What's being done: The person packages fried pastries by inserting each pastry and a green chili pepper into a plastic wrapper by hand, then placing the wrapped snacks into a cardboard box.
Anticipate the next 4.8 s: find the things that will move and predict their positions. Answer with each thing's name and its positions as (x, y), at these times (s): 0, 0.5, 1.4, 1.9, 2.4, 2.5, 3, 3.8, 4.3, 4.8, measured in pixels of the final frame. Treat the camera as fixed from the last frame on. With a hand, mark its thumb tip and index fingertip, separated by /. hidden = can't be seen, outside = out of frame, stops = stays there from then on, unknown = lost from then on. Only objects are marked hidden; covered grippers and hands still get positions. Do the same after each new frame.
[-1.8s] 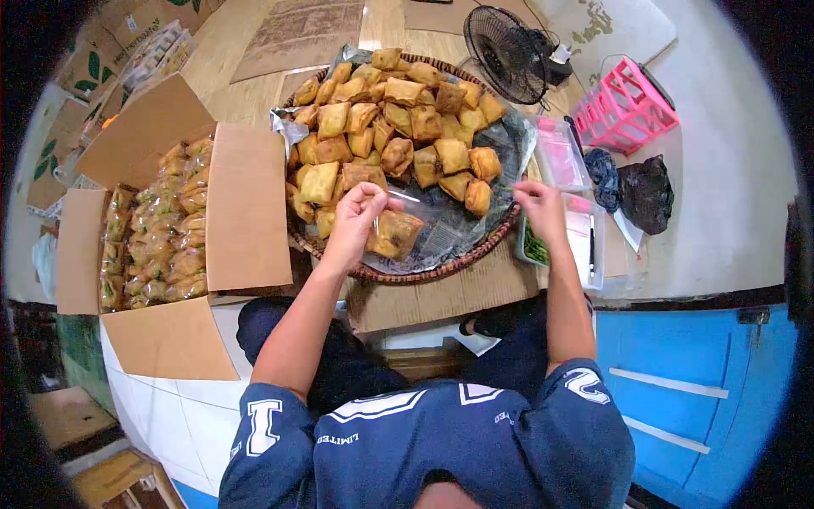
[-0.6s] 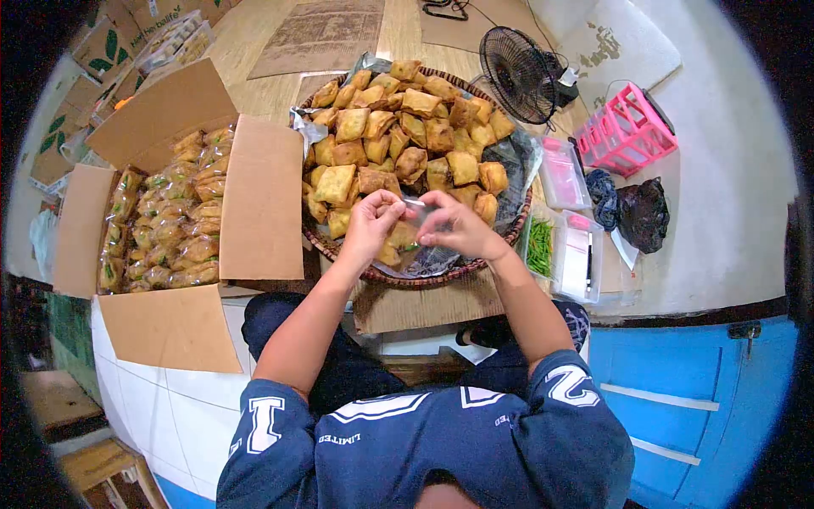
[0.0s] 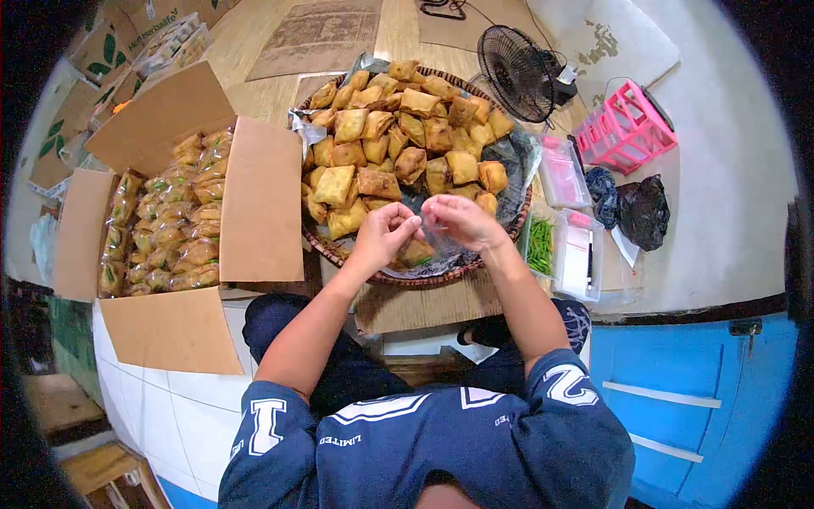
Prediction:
golden fried pastry: (412, 251) (393, 247) (363, 271) (325, 301) (329, 293) (330, 292) (335, 295) (343, 294) (341, 293) (323, 278)
clear plastic wrapper: (418, 241) (395, 241) (370, 262) (334, 291) (332, 286) (332, 285) (341, 288) (350, 288) (344, 285) (325, 275)
green chili pepper: (417, 260) (399, 240) (370, 262) (339, 296) (346, 291) (347, 289) (354, 284) (360, 278) hidden hidden
left hand: (418, 219)/(415, 223) (385, 194)/(386, 202) (348, 208)/(349, 217) (335, 238)/(333, 247) (332, 235)/(331, 243) (331, 234)/(332, 241) (339, 236)/(338, 244) (350, 243)/(348, 249) (343, 233)/(340, 238) (308, 226)/(308, 235)
right hand: (430, 207)/(426, 210) (528, 231)/(527, 234) (403, 270)/(410, 227) (370, 300)/(355, 286) (358, 299)/(338, 278) (358, 294)/(341, 274) (376, 273)/(362, 273) (375, 279)/(374, 273) (362, 251)/(343, 261) (337, 258)/(340, 248)

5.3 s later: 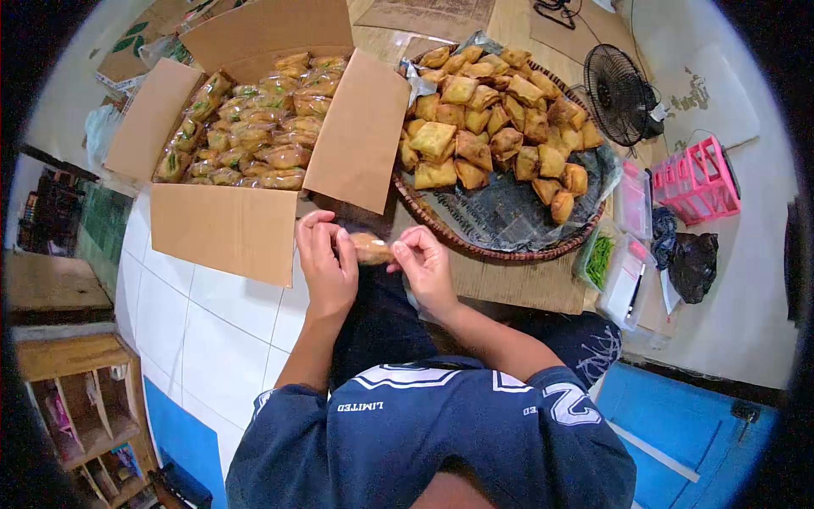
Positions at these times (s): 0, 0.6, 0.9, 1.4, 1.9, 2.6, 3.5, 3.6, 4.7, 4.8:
golden fried pastry: (369, 248) (361, 249) (319, 215) (259, 135) (243, 135) hidden hidden hidden hidden hidden
clear plastic wrapper: (370, 248) (363, 249) (315, 217) (259, 135) (243, 135) hidden hidden hidden hidden hidden
oblong brown fried pastry: (473, 149) (473, 149) (473, 149) (473, 149) (473, 149) (473, 149) (473, 149) (473, 149) (506, 173) (513, 185)
clear plastic wrapper: hidden hidden hidden hidden (627, 278) (640, 294) (515, 212) (504, 218) (493, 207) (493, 213)
left hand: (343, 232)/(340, 235) (356, 292)/(376, 269) (314, 229)/(296, 200) (255, 155)/(261, 131) (241, 153)/(233, 116) (493, 165)/(485, 131) (505, 198)/(515, 212) (488, 210)/(511, 198) (475, 189)/(483, 181) (475, 190)/(487, 187)
right hand: (397, 243)/(397, 250) (383, 254)/(390, 262) (506, 209)/(480, 210) (631, 281)/(629, 270) (626, 283)/(627, 276) (653, 281)/(653, 279) (525, 200)/(518, 178) (514, 203)/(504, 176) (523, 192)/(528, 162) (526, 202)/(531, 174)

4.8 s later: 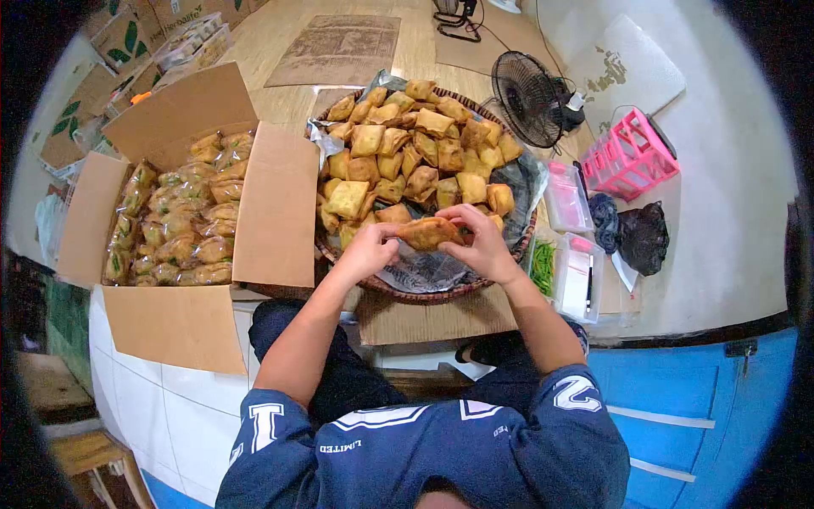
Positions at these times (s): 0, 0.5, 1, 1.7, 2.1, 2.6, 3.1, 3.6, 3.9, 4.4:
oblong brown fried pastry: (427, 233) (408, 243) (392, 250) (393, 250) (417, 229) (419, 232) (404, 236) (421, 236) (432, 244) (420, 233)
clear plastic wrapper: (417, 261) (406, 254) (393, 250) (395, 252) (417, 237) (423, 233) (409, 237) (430, 236) (445, 242) (429, 234)
green chili pepper: hidden hidden hidden hidden hidden hidden hidden (557, 253) (466, 230) (412, 237)
left hand: (395, 244)/(407, 236) (394, 229)/(397, 224) (384, 257)/(382, 229) (390, 269)/(381, 246) (420, 243)/(418, 223) (424, 258)/(409, 198) (416, 228)/(406, 210) (441, 256)/(421, 208) (445, 267)/(434, 216) (434, 254)/(414, 205)
right hand: (445, 245)/(443, 216) (411, 249)/(410, 226) (406, 244)/(403, 237) (406, 248)/(413, 244) (430, 219)/(438, 211) (441, 204)/(449, 205) (567, 243)/(567, 246) (563, 261)/(564, 259) (475, 231)/(474, 226) (446, 240)/(437, 219)

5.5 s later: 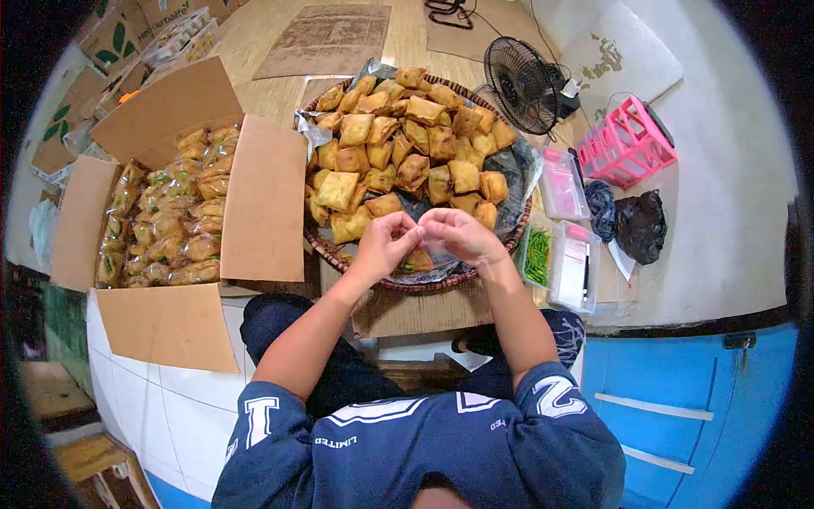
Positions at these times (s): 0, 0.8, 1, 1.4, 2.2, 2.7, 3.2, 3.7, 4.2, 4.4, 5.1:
oblong brown fried pastry: (415, 257) (390, 250) (390, 251) (363, 262) (296, 346) (155, 260) (161, 252) (163, 239) hidden hidden hidden
clear plastic wrapper: (418, 249) (392, 244) (392, 245) (367, 259) (299, 346) (155, 260) (161, 252) (163, 239) hidden hidden hidden
clear plastic wrapper: hidden hidden hidden hidden hidden hidden hidden (570, 268) (590, 270) (518, 281) (431, 249)
left hand: (422, 231)/(417, 237) (385, 201)/(383, 210) (380, 202)/(380, 211) (341, 216)/(343, 226) (273, 361)/(278, 339) (148, 287)/(143, 250) (169, 273)/(152, 223) (163, 247)/(140, 204) (435, 235)/(437, 223) (447, 231)/(474, 249) (406, 255)/(418, 235)
right hand: (428, 220)/(426, 226) (587, 341)/(587, 344) (614, 351)/(617, 354) (371, 272)/(375, 243) (319, 339)/(327, 345) (540, 238)/(523, 232) (575, 266)/(572, 256) (576, 270)/(577, 266) (592, 252)/(592, 250) (519, 298)/(522, 298) (446, 183)/(447, 170)

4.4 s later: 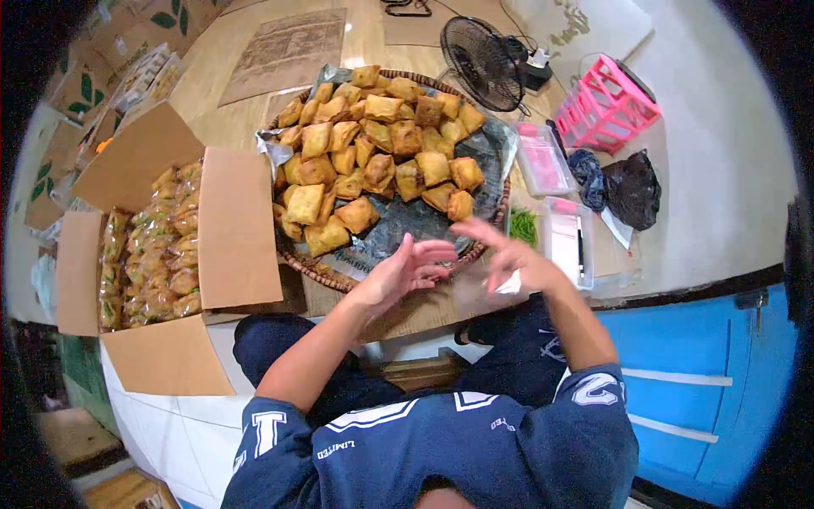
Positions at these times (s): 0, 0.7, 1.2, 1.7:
clear plastic wrapper: (490, 272) (393, 252) (389, 239) (387, 252)
dark brown fried pastry: (406, 139) (406, 139) (410, 136) (391, 214)
left hand: (407, 231)/(441, 244) (368, 262)/(378, 239) (360, 243)/(367, 224) (364, 239)/(367, 220)
right hand: (494, 291)/(497, 290) (410, 179)/(410, 165) (399, 141)/(418, 137) (404, 228)/(391, 189)

